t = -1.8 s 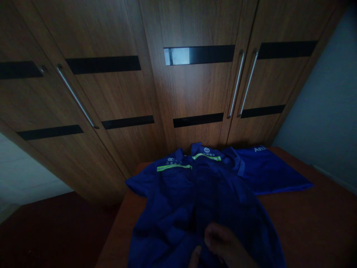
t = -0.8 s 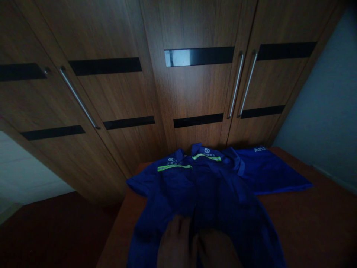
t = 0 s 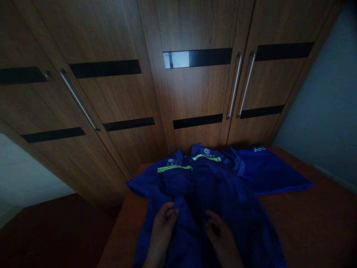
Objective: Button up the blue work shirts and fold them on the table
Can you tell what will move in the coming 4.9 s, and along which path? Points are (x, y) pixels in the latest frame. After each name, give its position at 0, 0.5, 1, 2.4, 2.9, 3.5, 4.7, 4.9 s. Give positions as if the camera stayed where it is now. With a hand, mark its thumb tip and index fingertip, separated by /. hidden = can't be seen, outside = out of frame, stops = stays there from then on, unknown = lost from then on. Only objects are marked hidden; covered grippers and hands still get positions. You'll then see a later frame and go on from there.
left hand: (180, 208)/(181, 206) (185, 229)/(186, 221) (189, 228)/(193, 228) (195, 218)/(195, 220) (198, 218)/(199, 220) (197, 219)/(199, 219) (198, 219)/(199, 223) (198, 218)/(197, 222)
right hand: (206, 224)/(204, 213) (215, 225)/(203, 216) (207, 225)/(200, 219) (207, 218)/(203, 215) (207, 218)/(203, 217) (203, 220)/(199, 220) (204, 221)/(198, 221) (203, 218)/(200, 224)

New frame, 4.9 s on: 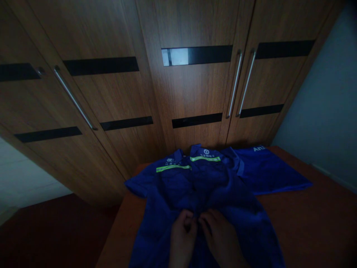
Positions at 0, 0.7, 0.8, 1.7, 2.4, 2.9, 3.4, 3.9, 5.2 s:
left hand: (197, 219)/(197, 223) (195, 232)/(196, 240) (190, 214)/(193, 221) (191, 183)/(192, 185) (195, 192)/(193, 191) (194, 195)/(197, 193) (196, 198)/(201, 196) (198, 196)/(197, 196) (196, 202)/(200, 197)
right hand: (203, 219)/(199, 225) (204, 215)/(205, 224) (203, 204)/(203, 210) (204, 189)/(201, 185) (205, 196)/(201, 187) (200, 200)/(196, 191) (200, 209)/(197, 193) (198, 215)/(195, 190) (196, 201)/(201, 190)

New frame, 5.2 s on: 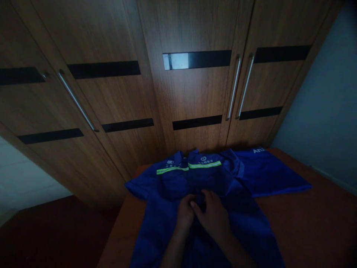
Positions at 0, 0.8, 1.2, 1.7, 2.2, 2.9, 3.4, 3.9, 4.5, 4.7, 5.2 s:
left hand: (196, 204)/(200, 199) (197, 199)/(194, 198) (197, 197)/(194, 197) (196, 201)/(198, 200) (198, 203)/(202, 201) (197, 200)/(197, 199) (197, 200)/(196, 198) (197, 200)/(195, 200) (198, 203)/(196, 203) (196, 204)/(197, 208) (188, 191)/(193, 190)
right hand: (196, 203)/(201, 192) (205, 197)/(203, 196) (205, 197)/(203, 192) (202, 201)/(198, 194) (202, 213)/(198, 197) (202, 203)/(197, 198) (203, 202)/(198, 202) (203, 202)/(198, 202) (203, 195)/(203, 202) (202, 198)/(204, 207) (195, 189)/(196, 186)

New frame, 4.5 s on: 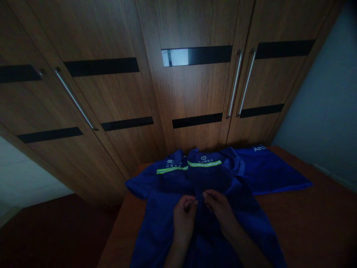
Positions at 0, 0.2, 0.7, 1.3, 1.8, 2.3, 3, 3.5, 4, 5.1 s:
left hand: (198, 201)/(196, 202) (196, 202)/(197, 206) (188, 189)/(193, 189) (192, 187)/(195, 185) (192, 178)/(194, 179) (193, 183)/(195, 183) (192, 180)/(193, 182) (195, 184)/(195, 185) (196, 186)/(196, 185) (195, 190)/(195, 187)
right hand: (203, 194)/(203, 201) (202, 196)/(204, 205) (195, 187)/(196, 184) (202, 181)/(199, 179) (203, 183)/(201, 180) (202, 184)/(201, 183) (198, 189)/(197, 186) (200, 185)/(198, 184) (197, 192)/(196, 183) (201, 185)/(201, 191)

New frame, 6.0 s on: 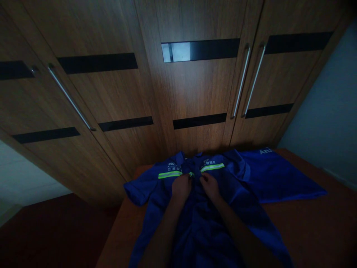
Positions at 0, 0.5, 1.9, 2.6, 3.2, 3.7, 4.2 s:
left hand: (191, 181)/(192, 181) (193, 173)/(193, 173) (192, 172)/(197, 171) (192, 171)/(192, 171) (192, 177)/(190, 178) (161, 189)/(161, 183) (155, 207)/(151, 210)
right hand: (201, 178)/(197, 177) (203, 173)/(201, 175) (198, 178)/(194, 171) (197, 174)/(192, 171) unknown

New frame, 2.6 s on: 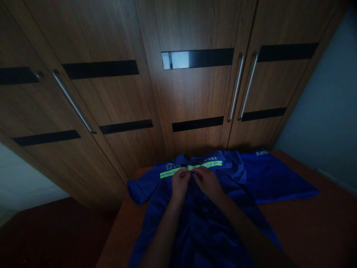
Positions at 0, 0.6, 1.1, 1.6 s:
left hand: (191, 172)/(191, 172) (191, 179)/(189, 179) (161, 190)/(161, 185) (155, 207)/(151, 211)

